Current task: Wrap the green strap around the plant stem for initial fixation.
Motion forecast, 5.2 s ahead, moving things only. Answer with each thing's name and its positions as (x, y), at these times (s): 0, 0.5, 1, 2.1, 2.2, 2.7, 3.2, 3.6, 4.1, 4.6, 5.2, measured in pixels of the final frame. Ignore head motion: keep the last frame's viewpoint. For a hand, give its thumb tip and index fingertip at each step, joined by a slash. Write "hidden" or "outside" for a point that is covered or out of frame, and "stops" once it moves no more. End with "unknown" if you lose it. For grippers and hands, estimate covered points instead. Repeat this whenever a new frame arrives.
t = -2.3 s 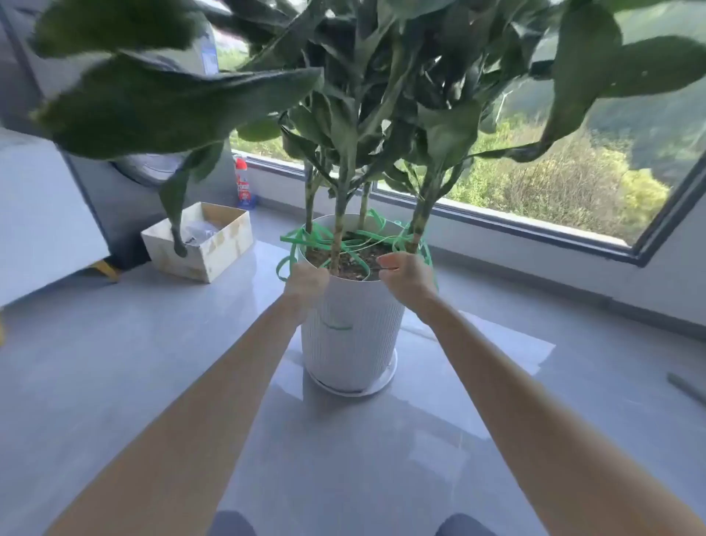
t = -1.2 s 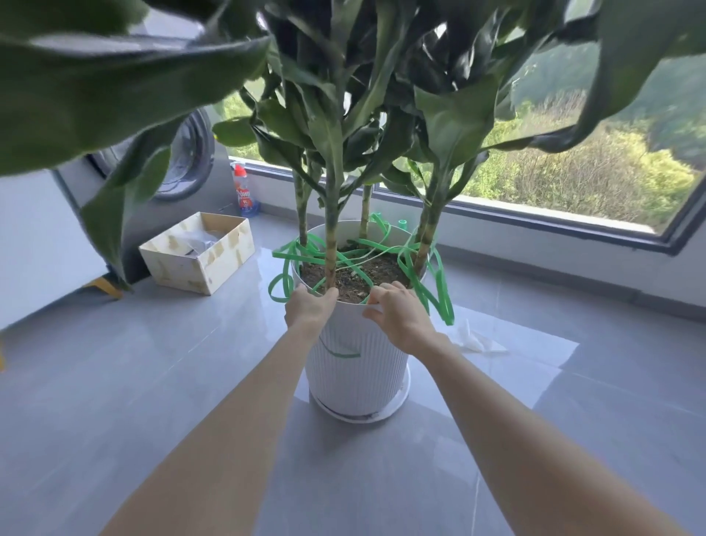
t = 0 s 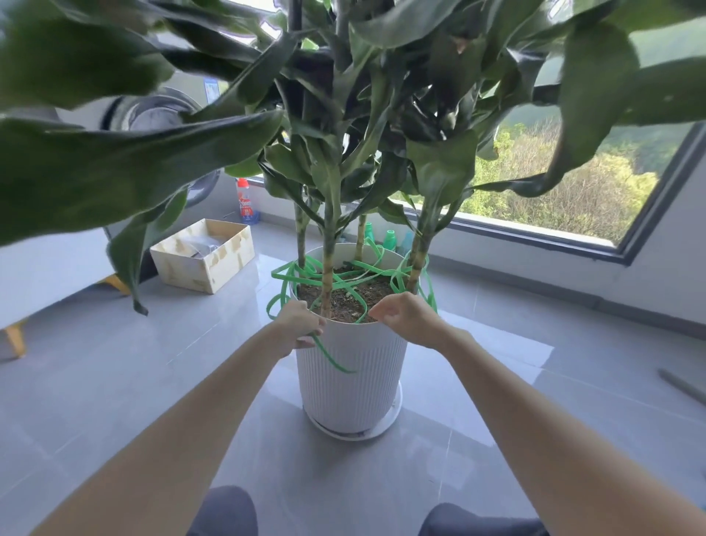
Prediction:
green plastic strap: (341, 283) (340, 281) (336, 295) (338, 282) (336, 282) (317, 279) (331, 290) (342, 287) (347, 286) (340, 281) (345, 283)
left hand: (316, 325)/(314, 312) (303, 300)/(305, 292) (315, 289)/(308, 277) (305, 300)/(308, 301) (304, 302)/(307, 303) (309, 302)/(309, 303) (311, 300)/(309, 301) (322, 301)/(323, 302) (304, 289)/(317, 278) (321, 288)/(320, 282) (325, 282)/(329, 278)
right hand: (381, 314)/(370, 314) (375, 332)/(351, 326) (354, 308)/(360, 307) (368, 285)/(356, 262) (362, 283)/(345, 256) (343, 297)/(325, 281) (349, 284)/(350, 292) (381, 297)/(392, 320) (379, 307)/(396, 314) (358, 284)/(349, 278) (383, 290)/(376, 279)

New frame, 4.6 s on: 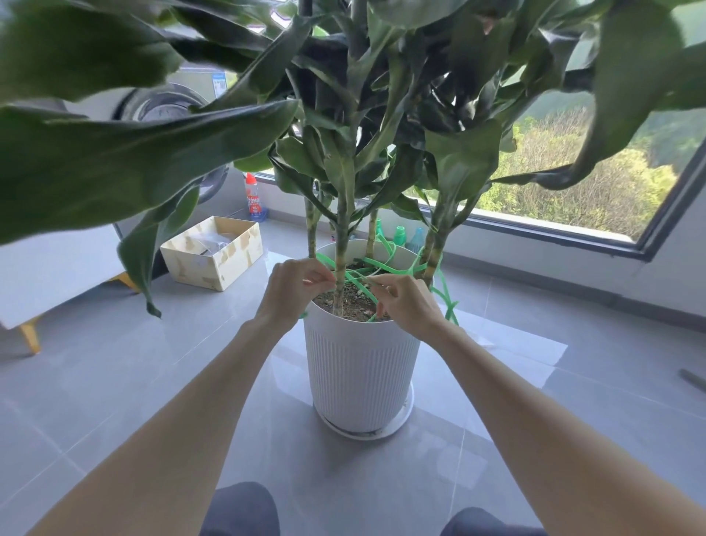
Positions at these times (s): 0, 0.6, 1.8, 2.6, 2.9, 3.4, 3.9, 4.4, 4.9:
green plastic strap: (353, 279) (359, 281) (353, 279) (359, 286) (358, 287) (362, 286) (368, 291) (363, 285) (359, 283)
left hand: (334, 286)/(334, 280) (338, 280)/(342, 276) (342, 284)/(342, 272) (344, 278)/(336, 278) (344, 279)/(338, 286) (343, 279)/(337, 289) (361, 278)/(339, 295) (343, 288)/(338, 285) (339, 287)/(334, 289)
right hand: (372, 282)/(362, 276) (397, 289)/(391, 277) (366, 278)/(360, 282) (369, 307)/(369, 313) (373, 318)/(371, 323) (374, 344)/(363, 343) (372, 352)/(353, 347) (378, 368)/(356, 355) (399, 357)/(376, 340)

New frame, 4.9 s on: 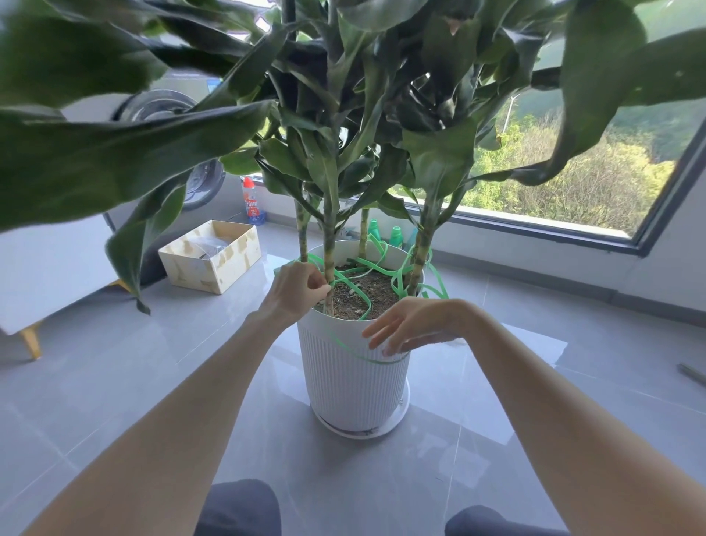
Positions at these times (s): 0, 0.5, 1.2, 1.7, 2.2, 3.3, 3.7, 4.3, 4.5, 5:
green plastic strap: (346, 282) (341, 279) (338, 280) (329, 283) stops
left hand: (327, 286)/(322, 288) (324, 288)/(323, 284) (319, 289)/(319, 282) (322, 287)/(312, 275) (321, 292)/(317, 280) (324, 289)/(320, 281) (323, 291)/(319, 282) (316, 295)/(318, 288) (313, 285)/(315, 280) (313, 280)/(315, 278)
right hand: (385, 353)/(363, 337) (362, 272)/(364, 269) (342, 274)/(339, 271) (333, 275)/(337, 271) (329, 279)/(332, 274) (331, 282)/(327, 279) stops

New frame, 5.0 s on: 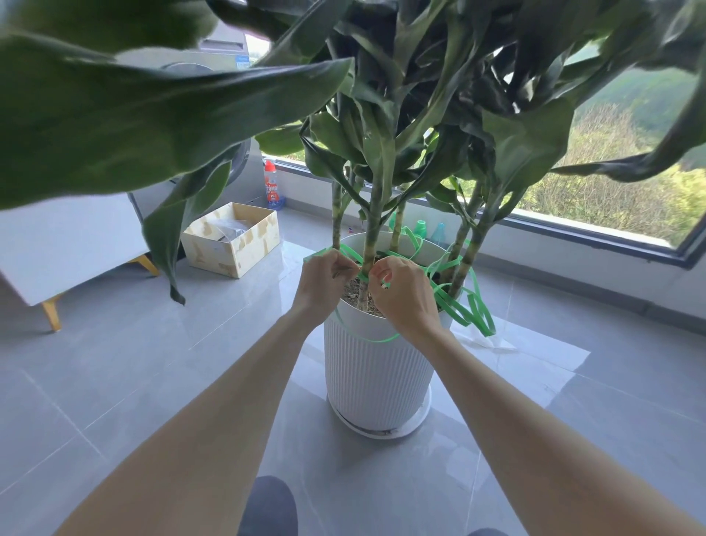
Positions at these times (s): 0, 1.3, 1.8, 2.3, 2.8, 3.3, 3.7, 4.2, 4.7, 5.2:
green plastic strap: (363, 276) (381, 278) (386, 279) (391, 283) (388, 280) (388, 280) (389, 280) (389, 282) (416, 317) (413, 317)
left hand: (351, 272)/(353, 270) (361, 272)/(361, 267) (360, 271)/(358, 259) (359, 273)/(364, 263) (357, 270)/(356, 265) (360, 276)/(365, 267) (359, 273)/(379, 270) (349, 282)/(371, 274) (401, 315)/(403, 290) (384, 311)/(384, 311)
right hand: (375, 275)/(371, 274) (417, 304)/(407, 320) (449, 340)/(452, 353) (446, 393)/(435, 400) (426, 370)/(419, 367) (422, 373)/(422, 376) (429, 363)/(424, 365) (434, 355)/(429, 352) (440, 335)/(438, 324) (456, 330)/(453, 323)

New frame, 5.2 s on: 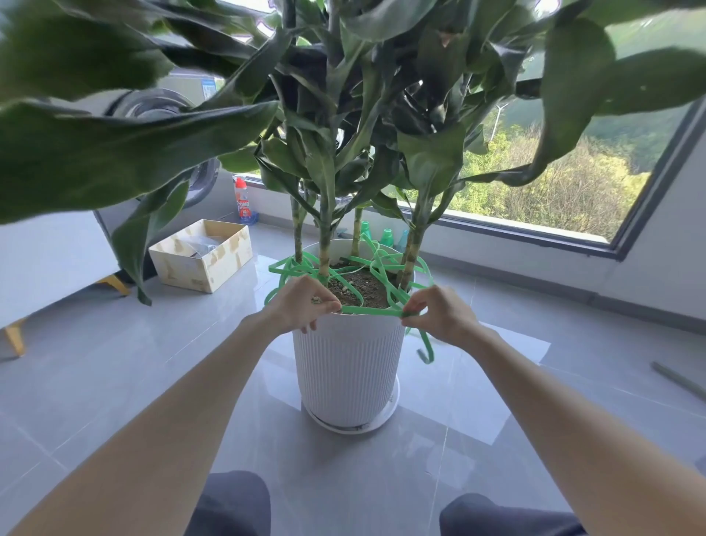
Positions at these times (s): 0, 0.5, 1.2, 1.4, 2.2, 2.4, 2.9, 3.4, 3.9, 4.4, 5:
green plastic strap: (364, 311) (354, 315) (354, 272) (355, 270) (337, 276) (335, 276) (335, 273) (334, 272) (324, 277) stops
left hand: (338, 306)/(339, 307) (316, 309)/(317, 313) (312, 284)/(315, 294) (302, 292)/(308, 301) (303, 303)/(305, 303) (300, 283)/(293, 283) (308, 269)/(308, 268) (316, 263)/(321, 260) (298, 282)/(301, 285) (296, 274)/(300, 275) (309, 263)/(308, 261)
right hand: (402, 319)/(400, 314) (396, 301)/(399, 308) (402, 245)/(402, 260) (419, 239)/(408, 246) (387, 311)/(377, 315) (376, 296)/(365, 299) (366, 267)/(356, 267) (373, 261)/(363, 259) (338, 276)/(332, 271) (344, 273)/(325, 270) (329, 284)/(327, 277)

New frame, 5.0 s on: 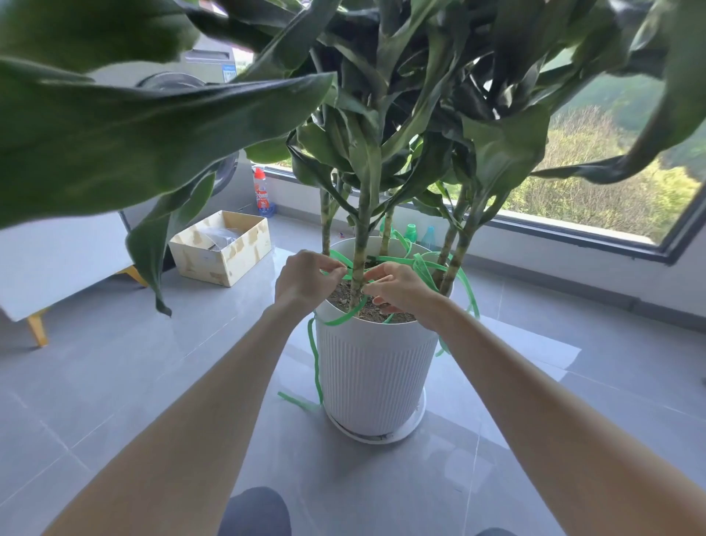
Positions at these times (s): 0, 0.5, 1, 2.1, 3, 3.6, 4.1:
green plastic strap: (355, 279) (357, 283) (371, 283) (371, 281) (376, 282) (377, 284) (372, 282)
left hand: (342, 265)/(341, 263) (338, 285)/(338, 280) (356, 287)/(352, 281) (361, 276)/(353, 281) (362, 275)/(357, 275) (361, 279)/(357, 270) (359, 282)/(353, 272)
right hand: (364, 289)/(361, 281) (370, 292)/(370, 297) (391, 291)/(375, 296) (371, 299)/(371, 305) (377, 304)/(374, 299) (364, 316)/(360, 306) (352, 316)/(346, 304)

